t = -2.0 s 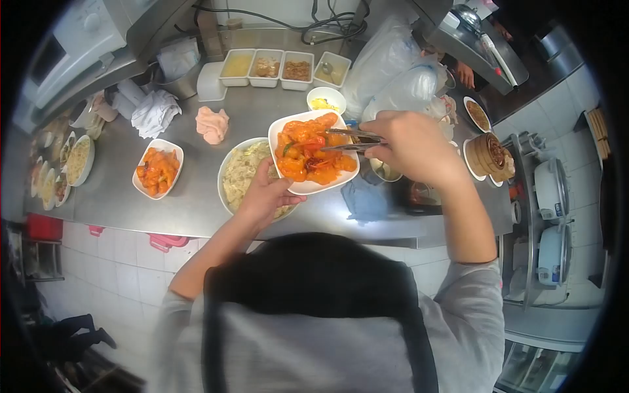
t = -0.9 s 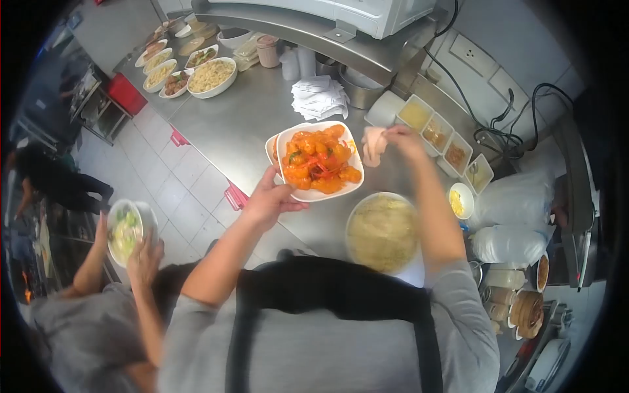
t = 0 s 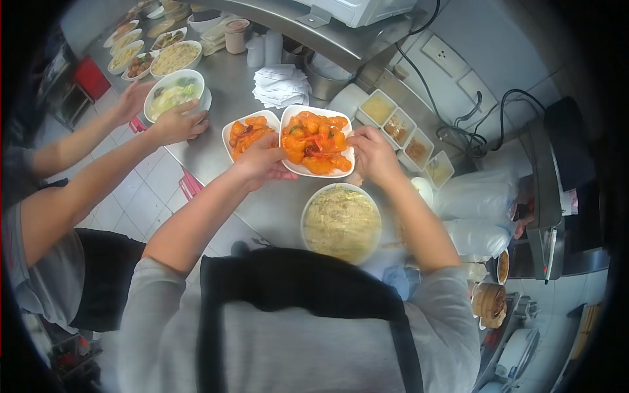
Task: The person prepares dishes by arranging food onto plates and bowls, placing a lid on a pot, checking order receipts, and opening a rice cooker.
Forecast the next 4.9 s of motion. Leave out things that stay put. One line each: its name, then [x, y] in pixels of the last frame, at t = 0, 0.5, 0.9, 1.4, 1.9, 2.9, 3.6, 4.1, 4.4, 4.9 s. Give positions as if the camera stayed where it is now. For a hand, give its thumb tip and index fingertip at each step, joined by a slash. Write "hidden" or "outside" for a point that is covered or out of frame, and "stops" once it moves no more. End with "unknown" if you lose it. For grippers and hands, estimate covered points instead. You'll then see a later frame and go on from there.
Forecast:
square white plate of orange sweet-and-sour food: [316, 141] [318, 127] [322, 116] [328, 138] stops
square white plate of orange sweet-and-sour food: [249, 135] [249, 135] [249, 135] [249, 135] [249, 135] [249, 135] [249, 135] [265, 147] [266, 159] [294, 192]
pink cloth: [356, 167] [366, 162] [374, 159] [363, 173] [373, 180] [380, 176] stops
large white bowl of fried rice: [341, 223] [341, 223] [341, 223] [341, 223] [341, 223] [341, 223] [341, 223] [342, 217] [339, 223] [329, 278]
left hand: [288, 152]/[291, 143] [292, 144]/[286, 130] [301, 132]/[293, 117] [325, 154]/[318, 138] [319, 164]/[316, 157] [237, 189]/[239, 185] [218, 162]/[210, 152] [231, 149]/[233, 140] [234, 161]/[241, 150] [258, 194]/[262, 197]
right hand: [357, 147]/[350, 141] [372, 137]/[365, 135] [389, 140]/[384, 134] [363, 168]/[367, 166] [372, 173]/[377, 165] [336, 275]/[326, 265] [335, 275]/[330, 259] [351, 256]/[350, 244] [340, 260]/[342, 244] [315, 315]/[330, 295]

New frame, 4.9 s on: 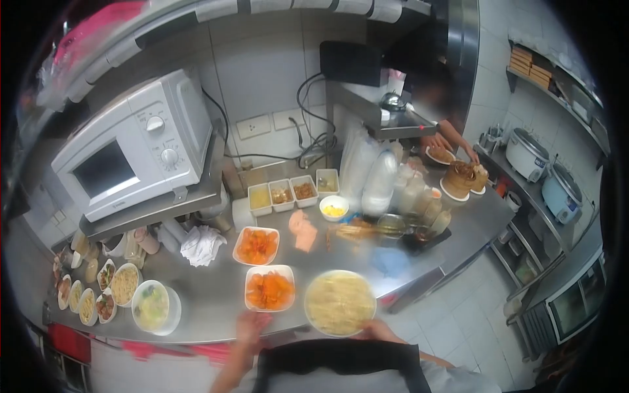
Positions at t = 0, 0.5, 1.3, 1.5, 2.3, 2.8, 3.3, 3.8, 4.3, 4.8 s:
square white plate of orange sweet-and-sour food: [269, 289] [274, 289] [266, 289] [261, 295] [206, 280] stops
large white bowl of fried rice: [340, 303] [403, 299] [354, 291] [345, 289] [301, 270] stops
square white plate of fried chicken with green garnish: [105, 307] [105, 307] [105, 307] [105, 307] [105, 307] [105, 307] [108, 308] [150, 308] [263, 292] [344, 267]
left hand: [253, 309]/[257, 309] [288, 313]/[269, 310] [281, 306]/[267, 304] [274, 314]/[259, 318] [262, 316]/[258, 316] [133, 368]/[131, 373] [104, 317]/[106, 319] unknown
right hand: [362, 327]/[357, 310] [424, 320]/[416, 305] [384, 305]/[371, 300] [376, 302]/[365, 296] [356, 294]/[356, 294] [321, 310]/[319, 312] [225, 330]/[226, 328] unknown

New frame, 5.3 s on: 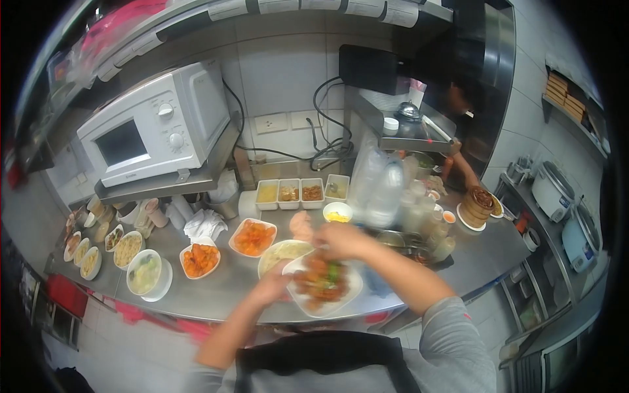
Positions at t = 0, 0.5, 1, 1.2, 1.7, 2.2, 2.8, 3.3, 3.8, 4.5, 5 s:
square white plate of fried chicken with green garnish: [321, 282] [314, 277] [310, 235] [310, 239] [305, 277] [331, 305] [334, 291] [290, 268] [283, 291] [296, 299] [294, 299]
piece of fried chicken: [316, 258] [312, 244] [315, 197] [310, 233] [305, 281] [324, 307] hidden hidden hidden hidden hidden
blue cloth: [380, 278] [380, 278] [380, 278] [380, 278] [380, 278] [376, 277] [357, 269] [342, 263] [352, 270] [351, 273] [356, 275]
left hand: [292, 275]/[296, 262] [283, 270]/[287, 256] [279, 245]/[282, 236] [281, 247]/[283, 237] [275, 275]/[280, 266] [307, 286]/[315, 281] [300, 285]/[310, 276] [259, 277]/[262, 262] [255, 299]/[257, 290] [267, 307]/[269, 298] [265, 307]/[267, 298]
right hand: [330, 257]/[321, 247] [328, 245]/[321, 234] [333, 212]/[336, 194] [323, 238]/[325, 223] [358, 237]/[361, 234] [372, 263]/[373, 259] [344, 273]/[335, 274] [351, 239]/[345, 239] [361, 278]/[363, 273] [359, 279]/[362, 274] [357, 288]/[362, 278]

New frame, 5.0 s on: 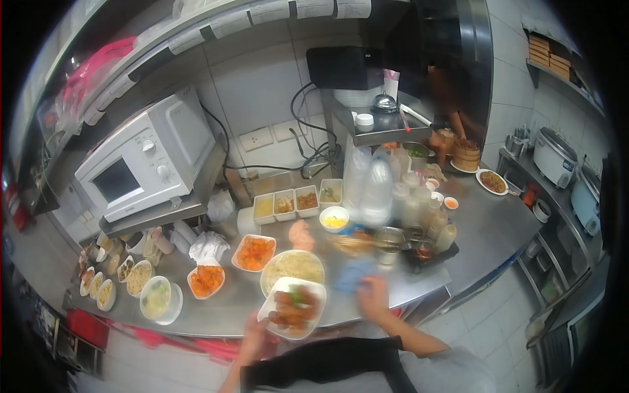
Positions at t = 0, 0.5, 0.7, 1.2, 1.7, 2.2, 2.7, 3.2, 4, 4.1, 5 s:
square white plate of fried chicken with green garnish: [293, 308] [305, 312] [311, 317] [350, 283] [352, 272] [407, 318] [492, 259] [486, 202] [473, 186] stops
left hand: [266, 318]/[269, 310] [278, 320]/[279, 310] [282, 320]/[285, 310] [235, 306]/[230, 304] [237, 306]/[228, 301] [233, 308]/[224, 303] [260, 321]/[250, 318] [302, 326]/[289, 328] [318, 338]/[303, 346] [318, 340]/[303, 348] [317, 353]/[302, 356]
right hand: [357, 290]/[361, 280] [334, 312]/[324, 305] [337, 312]/[328, 300] [368, 295]/[363, 279] [368, 287]/[368, 271] [429, 333]/[429, 319] [504, 270]/[501, 267] [487, 211]/[489, 212] [485, 176]/[498, 172] [488, 175]/[498, 169] [449, 204]/[455, 184]

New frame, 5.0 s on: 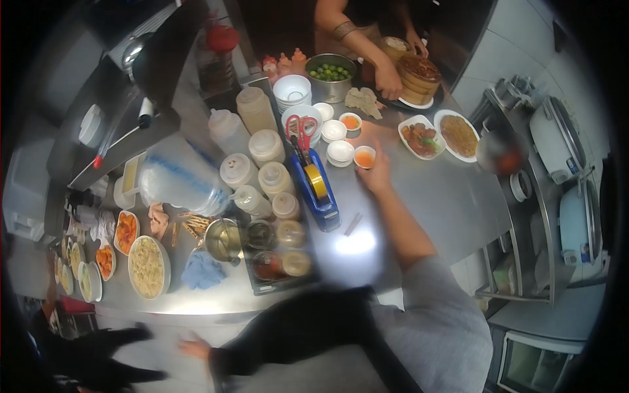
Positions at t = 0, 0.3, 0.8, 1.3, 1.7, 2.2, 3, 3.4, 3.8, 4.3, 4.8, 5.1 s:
small white dish of orange sauce: [365, 157] [360, 144] [355, 145] [355, 145] hidden hidden hidden hidden hidden hidden hidden hidden
white paper order receipt: hidden hidden hidden hidden [20, 175] [91, 242] [62, 264] hidden hidden hidden hidden hidden
left hand: [189, 331]/[176, 334] [190, 332]/[176, 335] [193, 326]/[178, 328] [167, 344]/[152, 342] [139, 350]/[128, 350] [138, 342]/[129, 340] [113, 321]/[106, 321] [113, 313]/[107, 313] [131, 320]/[123, 321] [136, 322]/[131, 322] [107, 306]/[112, 312] [111, 304]/[116, 309]
right hand: [361, 168]/[378, 138] [355, 149]/[368, 126] [380, 59]/[376, 56] unknown

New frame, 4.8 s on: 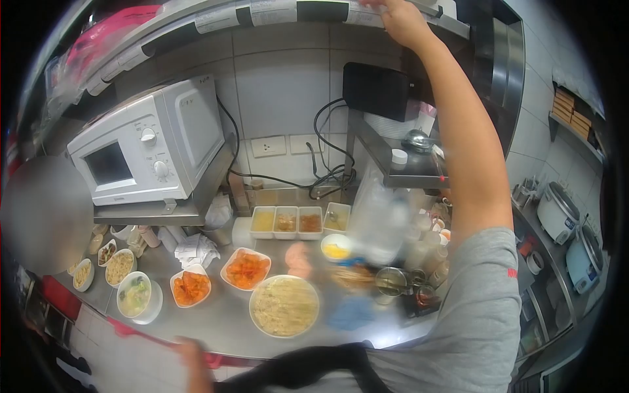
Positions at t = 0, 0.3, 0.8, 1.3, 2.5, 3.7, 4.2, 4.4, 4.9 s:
rectangular white tub of fried garlic: [286, 222] [286, 222] [286, 222] [286, 222] [286, 222] [216, 309] [215, 314] [212, 314] [211, 325]
small metal spoon: hidden hidden hidden hidden hidden hidden [200, 310] [203, 323] [224, 339]
left hand: [179, 334]/[176, 344] [177, 334]/[173, 343] [174, 337]/[167, 346] [175, 336]/[164, 344] [180, 302]/[180, 299] [204, 323]/[215, 308] [201, 340]/[196, 314] [200, 339]/[199, 315] [206, 343]/[194, 329]
right hand: [384, 6]/outside [384, 7]/outside [342, 263]/[338, 247] [326, 349]/[327, 348] [290, 221]/[290, 219] [239, 337]/[235, 325] [216, 316]/[217, 309] [226, 319]/[219, 314] [230, 337]/[230, 338]

